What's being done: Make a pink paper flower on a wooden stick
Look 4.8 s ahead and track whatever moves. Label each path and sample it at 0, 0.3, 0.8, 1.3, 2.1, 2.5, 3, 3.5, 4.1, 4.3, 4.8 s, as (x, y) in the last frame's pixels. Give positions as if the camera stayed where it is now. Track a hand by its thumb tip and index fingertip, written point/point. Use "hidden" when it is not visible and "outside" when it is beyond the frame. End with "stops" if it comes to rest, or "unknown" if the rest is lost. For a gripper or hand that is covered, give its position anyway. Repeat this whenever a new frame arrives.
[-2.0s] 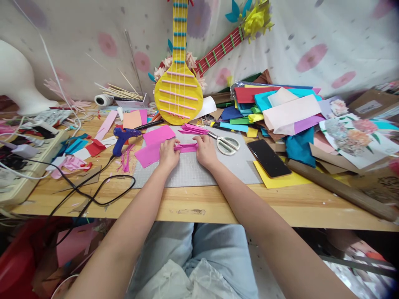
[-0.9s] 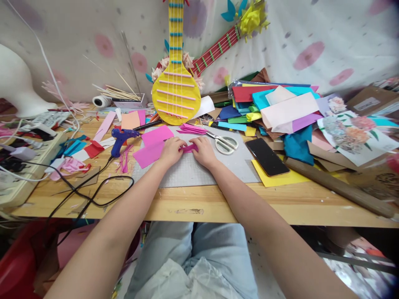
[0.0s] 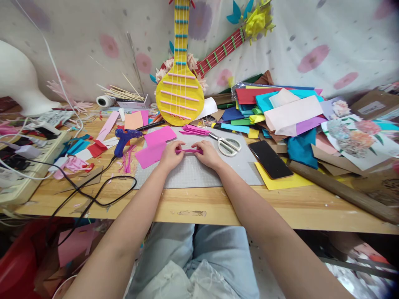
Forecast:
folded pink paper strip: (189, 150) (188, 141) (186, 147) stops
left hand: (183, 152)/(185, 145) (185, 141)/(185, 140) stops
right hand: (196, 153)/(192, 148) (190, 147)/(192, 148) (189, 149)/(191, 152) (190, 148)/(191, 154) (188, 150)/(191, 154) (188, 152)/(191, 155) (187, 153)/(191, 155) (187, 154)/(191, 155) (186, 148)/(188, 152) stops

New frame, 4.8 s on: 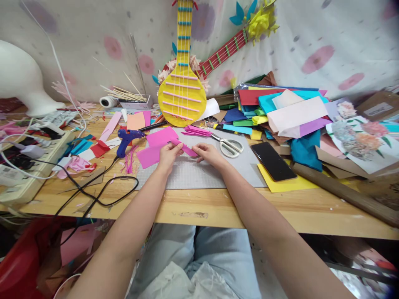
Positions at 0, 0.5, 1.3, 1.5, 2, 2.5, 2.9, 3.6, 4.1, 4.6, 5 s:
left hand: (185, 143)/(183, 144) (186, 145)/(179, 144) (179, 144)/(175, 142) (179, 144)/(174, 142) (180, 144)/(175, 142) (187, 148)/(187, 143) (190, 153)/(190, 154) (177, 149)/(173, 151) (184, 147)/(179, 143) (182, 146)/(178, 143) (179, 144)/(175, 142)
right hand: (190, 148)/(191, 152) (187, 155)/(191, 157) (188, 157)/(192, 158) (189, 157)/(192, 158) (187, 156)/(191, 158) (190, 157)/(193, 159) (192, 156)/(192, 158) (196, 154)/(198, 157) (192, 154)/(195, 157) (194, 149)/(193, 151) (195, 149)/(197, 151)

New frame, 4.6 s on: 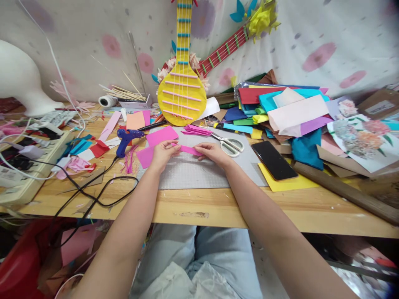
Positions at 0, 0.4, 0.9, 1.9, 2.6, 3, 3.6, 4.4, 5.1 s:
folded pink paper strip: (189, 150) (187, 149) (188, 148) (188, 147) (198, 131) stops
pink paper sheet: (146, 157) (146, 157) (146, 157) (146, 157) (146, 157) (146, 157) (154, 151) (185, 150) (186, 153)
left hand: (182, 146)/(178, 142) (179, 144)/(175, 141) (178, 144)/(173, 140) (178, 146)/(172, 138) (159, 139)/(153, 135) (159, 140)/(153, 136) (170, 154)/(168, 153) (192, 162)/(192, 151) (177, 151)/(171, 138)
right hand: (194, 149)/(193, 150) (195, 148)/(197, 151) (197, 148)/(198, 149) (199, 148)/(202, 147) (207, 135)/(211, 137) (207, 128)/(211, 128) (200, 148)/(200, 149) (195, 155)/(195, 155) (199, 152)/(200, 148)

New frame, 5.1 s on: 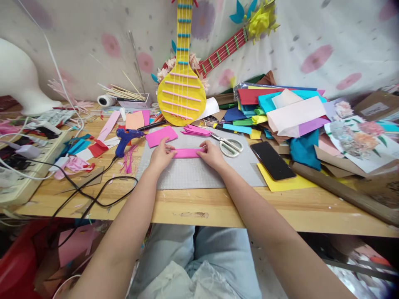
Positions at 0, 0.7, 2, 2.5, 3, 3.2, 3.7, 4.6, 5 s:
left hand: (176, 151)/(171, 138) (176, 151)/(168, 135) (182, 151)/(179, 151) (183, 155)/(178, 151) (168, 156)/(177, 150) (169, 152)/(173, 146) (171, 145)/(173, 140) (179, 149)/(176, 139) (177, 148)/(173, 141)
right hand: (199, 152)/(200, 148) (198, 149)/(200, 143) (191, 150)/(197, 148) (197, 154)/(197, 149) (205, 154)/(199, 149) (204, 152)/(198, 148) (202, 156)/(196, 155) (200, 153)/(192, 141) (187, 159)/(186, 159)

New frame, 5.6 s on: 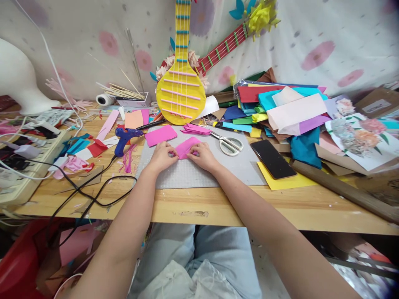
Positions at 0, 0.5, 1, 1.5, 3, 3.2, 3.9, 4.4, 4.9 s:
pink paper sheet: (186, 148) (186, 148) (192, 141) (188, 146) (193, 146) stops
left hand: (178, 157)/(178, 156) (178, 154)/(177, 156) (159, 134)/(163, 137) (157, 136)/(163, 137) (190, 155)/(186, 157) (190, 155)/(191, 154) (192, 156)/(192, 154) (191, 156)/(191, 154) (180, 156)/(189, 149)
right hand: (187, 154)/(189, 156) (188, 155)/(190, 156) (201, 134)/(202, 139) (186, 155)/(184, 157) (197, 153)/(199, 155) (196, 153)/(198, 153) (197, 153)/(197, 153) (193, 155)/(196, 151) (199, 154)/(195, 151)

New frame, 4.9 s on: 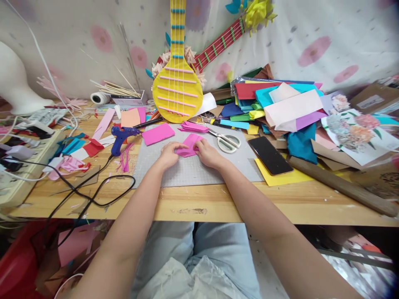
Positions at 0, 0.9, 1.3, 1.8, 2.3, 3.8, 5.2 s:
left hand: (178, 154)/(187, 148) (180, 156)/(186, 145) (179, 150)/(186, 145) (180, 154)/(187, 143) (186, 151)/(187, 143) (186, 151)/(188, 151) (193, 157)/(188, 150)
right hand: (197, 152)/(193, 149) (200, 149)/(195, 139) (183, 162)/(185, 150) (186, 150)/(187, 148) (188, 153)/(188, 147) (190, 153)/(189, 152) (196, 151)/(190, 149)

